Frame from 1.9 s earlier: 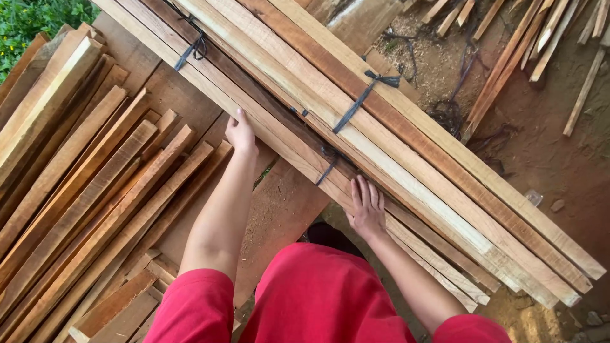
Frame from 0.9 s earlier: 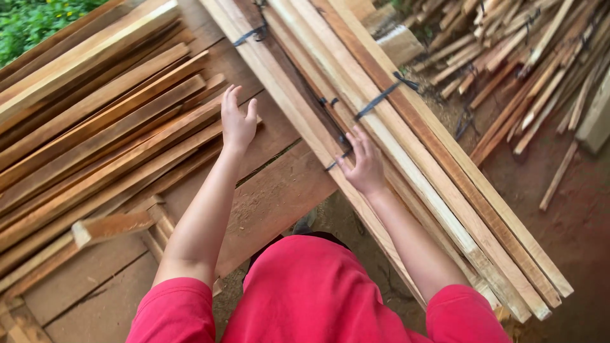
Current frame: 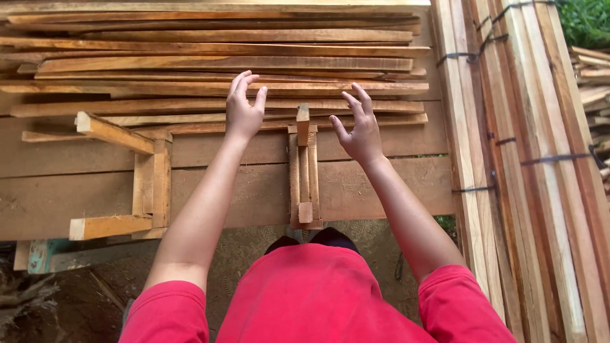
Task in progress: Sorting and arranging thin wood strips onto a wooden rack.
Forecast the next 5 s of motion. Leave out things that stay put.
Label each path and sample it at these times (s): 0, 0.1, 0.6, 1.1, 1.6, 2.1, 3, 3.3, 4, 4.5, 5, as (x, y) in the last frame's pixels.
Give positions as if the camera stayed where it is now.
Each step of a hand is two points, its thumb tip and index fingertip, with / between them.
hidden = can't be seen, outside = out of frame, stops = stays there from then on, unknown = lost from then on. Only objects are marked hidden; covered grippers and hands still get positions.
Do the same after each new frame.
thin wood strip with a dark knot: (219, 89) (219, 89) (219, 89) (219, 89) (219, 89) (235, 110) (215, 135) (226, 150) (240, 162) (234, 166) (230, 184)
left hand: (263, 87)/(259, 77) (243, 88)/(240, 80) (166, 95)/(161, 87) (120, 82)/(120, 74) (151, 91)/(151, 82) (183, 101)/(180, 84) (132, 125)/(123, 133) (160, 149)/(159, 136) (198, 155)/(204, 152) (208, 159)/(203, 155) (206, 179)/(203, 171)
right hand: (331, 117)/(342, 93) (313, 111)/(322, 88) (230, 91)/(232, 73) (194, 91)/(197, 75) (200, 98)/(207, 81) (238, 100)/(241, 85) (197, 130)/(209, 118) (217, 147)/(224, 134) (237, 160)/(240, 147) (230, 152)/(247, 152) (234, 177)/(248, 174)

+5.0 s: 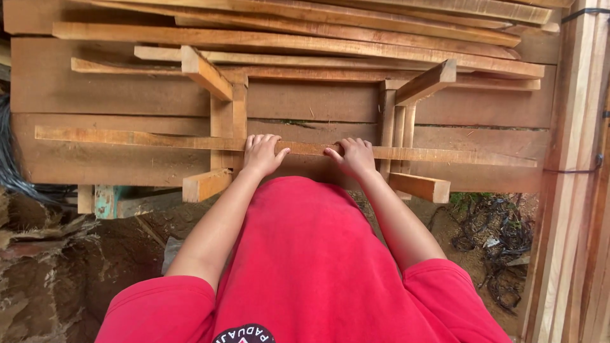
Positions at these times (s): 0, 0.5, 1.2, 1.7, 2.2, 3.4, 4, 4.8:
thin wood strip with a dark knot: (288, 147) (289, 153) (293, 159) (296, 159) (294, 162) (298, 162) (299, 157) (299, 157)
long orange-brown wood strip: (300, 42) (300, 42) (300, 42) (300, 42) (300, 42) (300, 42) (304, 20) outside
left hand: (286, 150)/(279, 139) (287, 157)/(280, 145) (282, 169)/(276, 157) (286, 163)/(281, 156) (289, 163)/(276, 160) (291, 157)/(280, 159) (283, 63)/(276, 42) (266, 4)/outside
right hand: (326, 151)/(337, 146) (328, 155)/(338, 149) (334, 171)/(342, 157) (330, 165)/(336, 154) (331, 168)/(338, 160) (325, 160)/(332, 160) (343, 58)/(352, 38) (371, 15)/outside

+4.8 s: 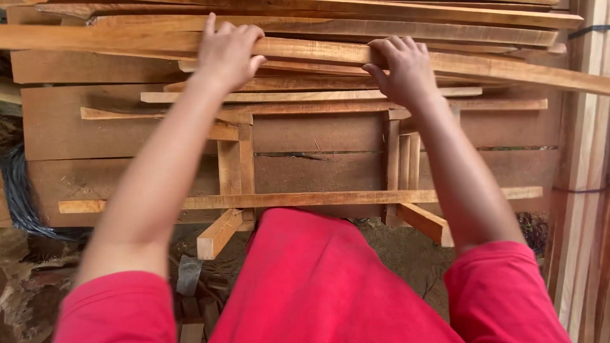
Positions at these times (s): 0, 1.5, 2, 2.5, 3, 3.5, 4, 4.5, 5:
long orange-brown wood strip: (310, 50) (306, 146) (299, 169) (296, 183) (296, 181) (297, 181) (310, 162) (306, 166) (303, 184)
left hand: (260, 59)/(258, 33) (295, 144)/(285, 140) (294, 165)/(289, 163) (295, 196)/(284, 171) (292, 195)/(285, 167) (293, 194)/(283, 171) (298, 198)/(280, 150) (297, 195)/(280, 153) (292, 193)/(279, 168)
right hand: (366, 64)/(374, 41) (332, 143)/(337, 139) (330, 166)/(336, 160) (330, 177)/(335, 170) (327, 178)/(334, 171) (318, 180)/(327, 172) (322, 163)/(332, 153) (317, 166)/(325, 155) (316, 185)/(326, 176)

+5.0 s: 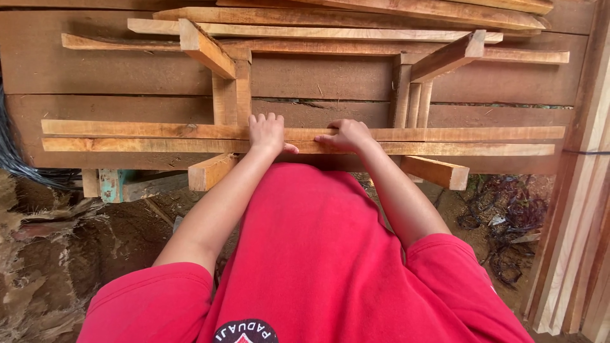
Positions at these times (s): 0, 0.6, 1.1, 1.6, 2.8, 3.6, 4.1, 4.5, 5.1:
long orange-brown wood strip: (305, 134) (317, 112) (311, 130) (309, 130) (313, 133) (311, 142) stops
left hand: (292, 150)/(280, 123) (297, 150)/(281, 101) (296, 150)/(279, 121) (295, 151)/(279, 122) (295, 149)/(282, 127) (287, 150)/(288, 133) (286, 150)/(289, 138) (293, 153)/(294, 136) (285, 152)/(287, 140)
right hand: (318, 140)/(329, 133) (330, 122)/(338, 107) (321, 134)/(328, 124) (320, 136)/(328, 126) (318, 135)/(328, 129) (327, 151)/(327, 134) (326, 150)/(330, 136) (327, 154)/(325, 135) (330, 154)/(329, 140)

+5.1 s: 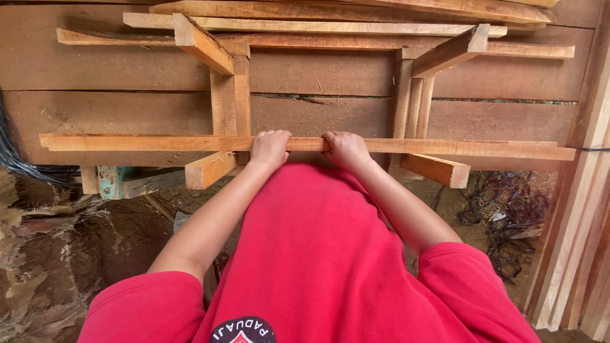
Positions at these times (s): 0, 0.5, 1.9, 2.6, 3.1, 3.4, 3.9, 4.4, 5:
shorter yellowish wood strip: hidden hidden outside (324, 83) (318, 87) (305, 91) (304, 120) (307, 127) (308, 125)
left hand: (284, 152)/(286, 140) (303, 137)/(286, 136) outside (300, 82)/(271, 85) (277, 87)/(276, 82) (290, 105)/(287, 86) (306, 129)/(290, 113) (308, 142)/(290, 124) (309, 145)/(294, 118)
right hand: (329, 155)/(328, 140) (316, 138)/(324, 140) outside (365, 100)/(374, 91) (336, 95)/(336, 79) (331, 98)/(337, 83) (331, 121)/(335, 118) (325, 128)/(338, 128) (330, 126)/(342, 112)

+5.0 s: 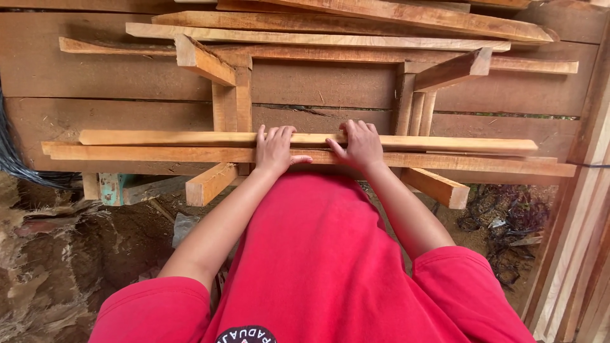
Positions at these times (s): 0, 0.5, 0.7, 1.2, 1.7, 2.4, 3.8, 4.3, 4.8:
shorter yellowish wood strip: (309, 140) (307, 138) (308, 139) (309, 138) (312, 138) (311, 140) (315, 108) stops
wide saw-marked wood strip: outside outside outside outside outside outside outside outside (340, 1)
left hand: (309, 159)/(294, 131) (310, 158)/(294, 128) (308, 156)/(293, 131) (308, 157)/(294, 132) (302, 154)/(291, 131) (310, 156)/(296, 133) outside outside (297, 1)/outside
right hand: (331, 141)/(343, 128) (331, 140)/(339, 135) (331, 141)/(339, 138) (330, 143)/(340, 137) (330, 141)/(344, 136) (319, 145)/(337, 146) outside outside (390, 18)/outside

